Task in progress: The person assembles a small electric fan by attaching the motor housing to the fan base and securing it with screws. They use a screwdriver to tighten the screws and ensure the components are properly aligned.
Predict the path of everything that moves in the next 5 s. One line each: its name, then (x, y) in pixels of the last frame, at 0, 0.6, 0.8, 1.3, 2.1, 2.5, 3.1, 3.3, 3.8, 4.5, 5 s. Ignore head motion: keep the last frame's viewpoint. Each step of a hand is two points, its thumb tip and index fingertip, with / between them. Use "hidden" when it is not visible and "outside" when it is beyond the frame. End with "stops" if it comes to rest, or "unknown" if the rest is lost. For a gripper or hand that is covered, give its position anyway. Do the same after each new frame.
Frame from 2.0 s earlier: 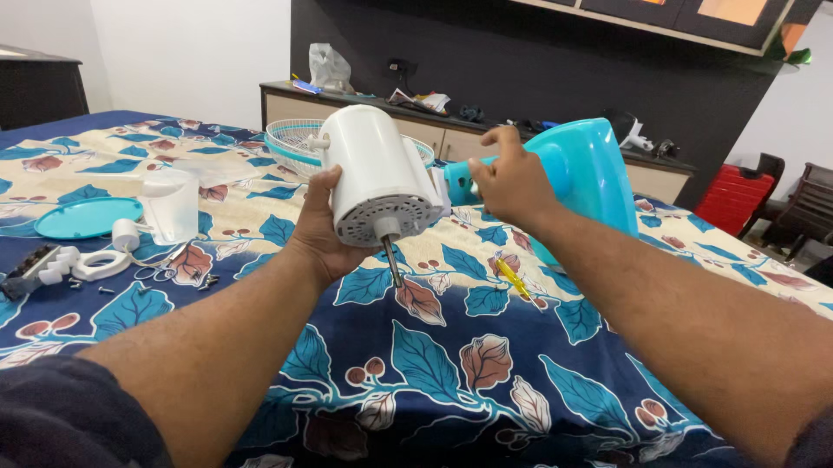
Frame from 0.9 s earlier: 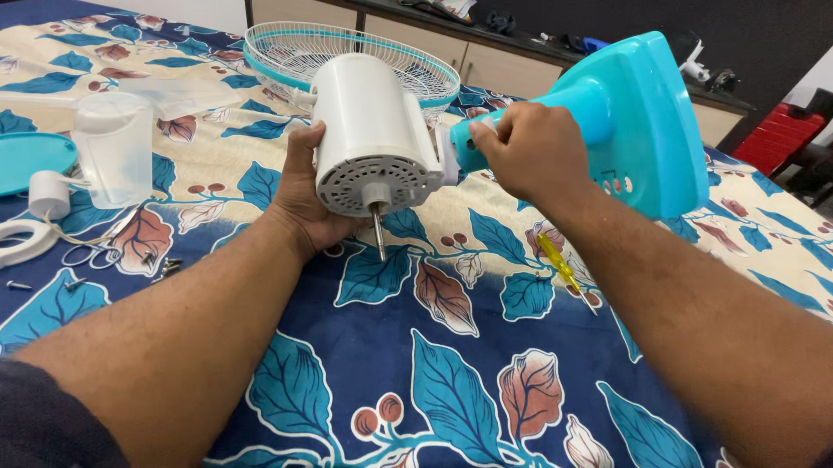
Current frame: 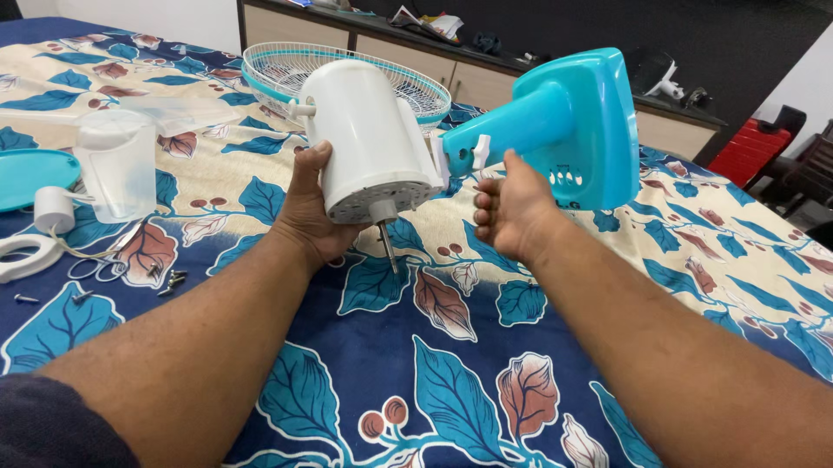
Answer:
yellow screwdriver: (551, 276) (551, 276) (551, 276) (551, 276) (551, 276) (551, 276) (394, 264) (333, 259) hidden hidden (329, 280)
left hand: (322, 148)/(372, 136) (334, 149)/(376, 142) (338, 149)/(378, 145) (318, 132)/(374, 134) (302, 131)/(298, 151) (303, 136)/(306, 142) (245, 246)/(245, 229) (181, 232)/(182, 224) (40, 257)/(46, 246) (121, 278)/(119, 267) (220, 246)/(218, 240)
right hand: (509, 151)/(489, 182) (488, 174)/(477, 186) (547, 157)/(598, 133) (614, 163)/(634, 155) (623, 155)/(665, 133) (518, 191)/(536, 173) (441, 244)/(431, 242) (338, 269)/(330, 261) (204, 285)/(198, 272) (160, 267)/(166, 252) (407, 210)/(414, 209)

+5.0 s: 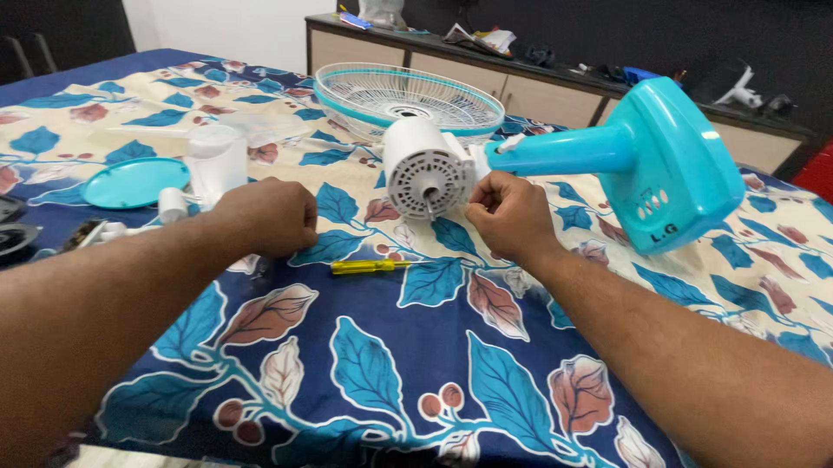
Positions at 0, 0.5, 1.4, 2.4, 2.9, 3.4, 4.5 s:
turquoise fan stand with white motor housing: (547, 153) (548, 151) (557, 145) (549, 139) (567, 140) (560, 142) (552, 140)
left hand: (308, 237)/(305, 232) (430, 192)/(436, 216) (443, 96)/(455, 121) (455, 101)/(450, 97) (460, 100)/(453, 100) (460, 105)/(453, 102) (467, 101)/(462, 103)
right hand: (469, 207)/(475, 207) (508, 229)/(499, 224) (450, 175)/(466, 93) (445, 179)/(465, 91) (463, 129)/(486, 72) (475, 119)/(481, 112) (461, 133)/(468, 127)

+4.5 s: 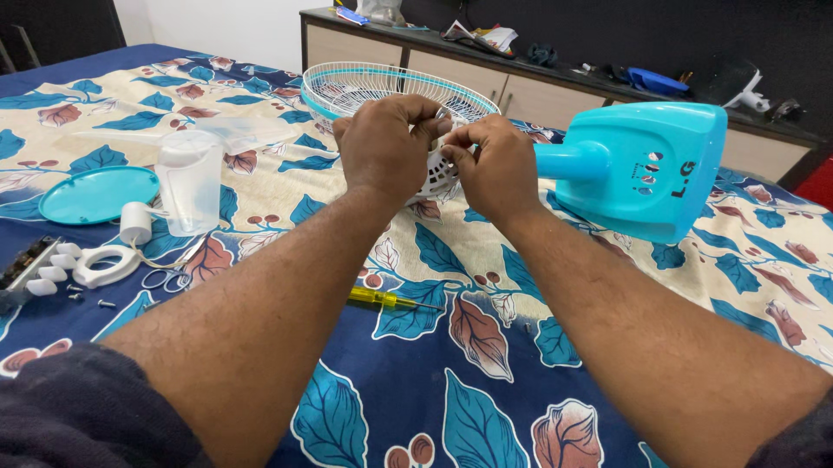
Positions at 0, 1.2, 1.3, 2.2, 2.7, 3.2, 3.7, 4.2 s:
turquoise fan stand with white motor housing: (544, 161) (547, 161) (540, 161) (529, 164) (517, 154) (503, 156) (499, 171) (549, 164)
yellow screwdriver: (385, 300) (385, 300) (385, 300) (372, 300) (492, 192) (542, 133) (472, 120) (511, 119)
left hand: (448, 118)/(444, 120) (433, 119)/(429, 120) (433, 119)/(429, 120) (425, 146)/(420, 132) (423, 91)/(418, 97) (436, 67)/(442, 90) (444, 92)/(445, 102) (437, 111)/(423, 116)
right hand: (444, 151)/(451, 145) (435, 151)/(452, 122) (431, 150)/(451, 124) (385, 315)/(389, 294) (462, 194)/(474, 194) (509, 118)/(500, 113) (456, 141)/(465, 121) (478, 114)/(470, 125)

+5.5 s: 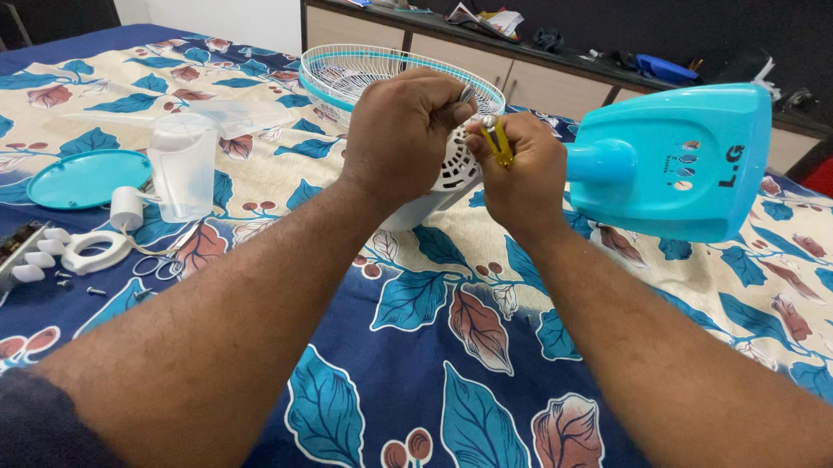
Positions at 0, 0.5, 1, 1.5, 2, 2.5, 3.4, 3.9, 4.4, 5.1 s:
turquoise fan stand with white motor housing: (575, 162) (582, 163) (580, 162) (580, 161) (576, 161) (574, 161) (586, 161) (520, 153) (516, 159) (506, 162)
yellow screwdriver: (500, 146) (492, 148) (488, 143) (488, 155) (482, 161) (479, 154) (475, 129) (552, 101) (508, 71) (510, 80)
right hand: (463, 137)/(475, 131) (461, 146)/(473, 135) (461, 149)/(463, 135) (465, 151)/(469, 133) (462, 155)/(469, 138) (459, 153)/(464, 135) (456, 153)/(474, 153) (559, 96)/(531, 101) (500, 72)/(560, 7) (497, 78)/(555, 24)

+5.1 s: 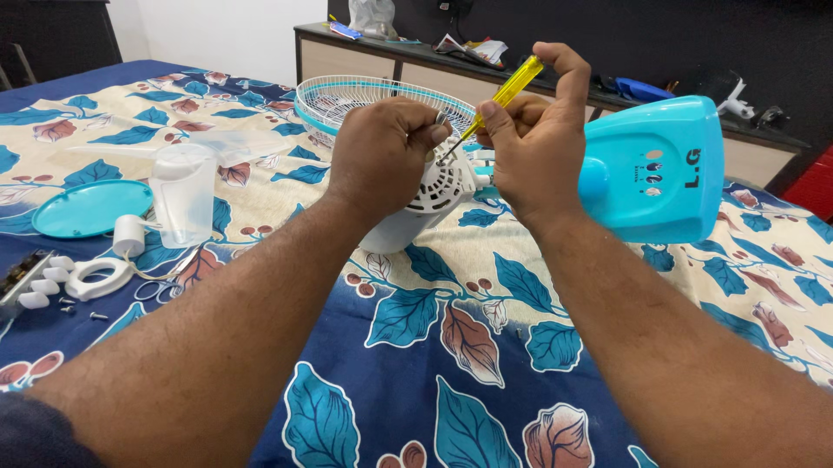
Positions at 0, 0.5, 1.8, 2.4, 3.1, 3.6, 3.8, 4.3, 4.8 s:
yellow screwdriver: (496, 104) (493, 105) (500, 117) (501, 121) (502, 127) (504, 132) (500, 124) (497, 114) (491, 113)
left hand: (448, 125)/(438, 138) (446, 122)/(441, 132) (453, 133)/(449, 134) (457, 139)/(455, 140) (454, 145)/(454, 143) (458, 145)/(456, 144) (459, 141)/(458, 142) (458, 126)/(457, 133) (458, 126)/(453, 133)
right hand: (483, 103)/(535, 53) (479, 102)/(524, 63) (503, 85)/(549, 67) (519, 101)/(542, 81) (511, 113)/(529, 74) (503, 105)/(566, 71) (524, 101)/(540, 62) (525, 94)/(533, 62) (501, 70)/(526, 61)

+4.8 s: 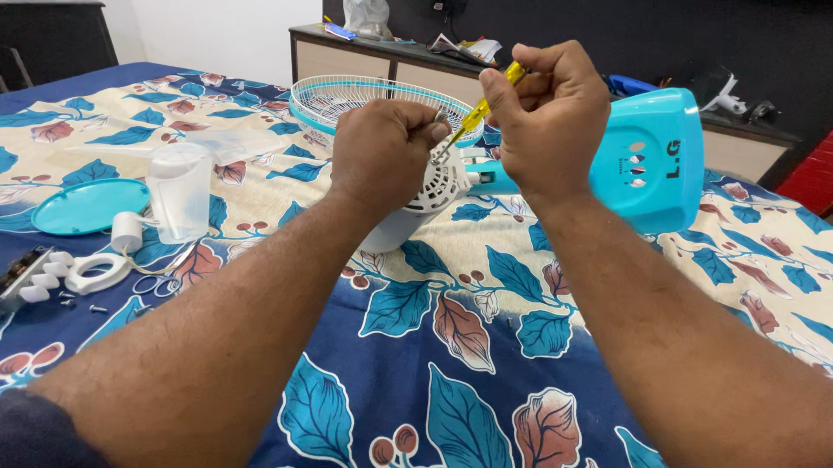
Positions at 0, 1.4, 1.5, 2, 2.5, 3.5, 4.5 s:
turquoise fan stand with white motor housing: (501, 177) (558, 182) (557, 183) (543, 189) (532, 193) (543, 221) (546, 217)
yellow screwdriver: (480, 110) (470, 165) (474, 168) (492, 216) (501, 245) (470, 283) (469, 261)
left hand: (448, 124)/(443, 131) (438, 183)/(412, 131) (443, 192)/(418, 139) (440, 218)/(431, 167) (401, 255)/(389, 181) (425, 302)/(397, 296) (419, 291)/(399, 284)
right hand: (490, 68)/(514, 59) (448, 183)/(447, 168) (449, 191)/(450, 174) (455, 230)/(465, 213) (494, 224)/(504, 206) (474, 293)/(477, 278) (475, 267)/(475, 256)

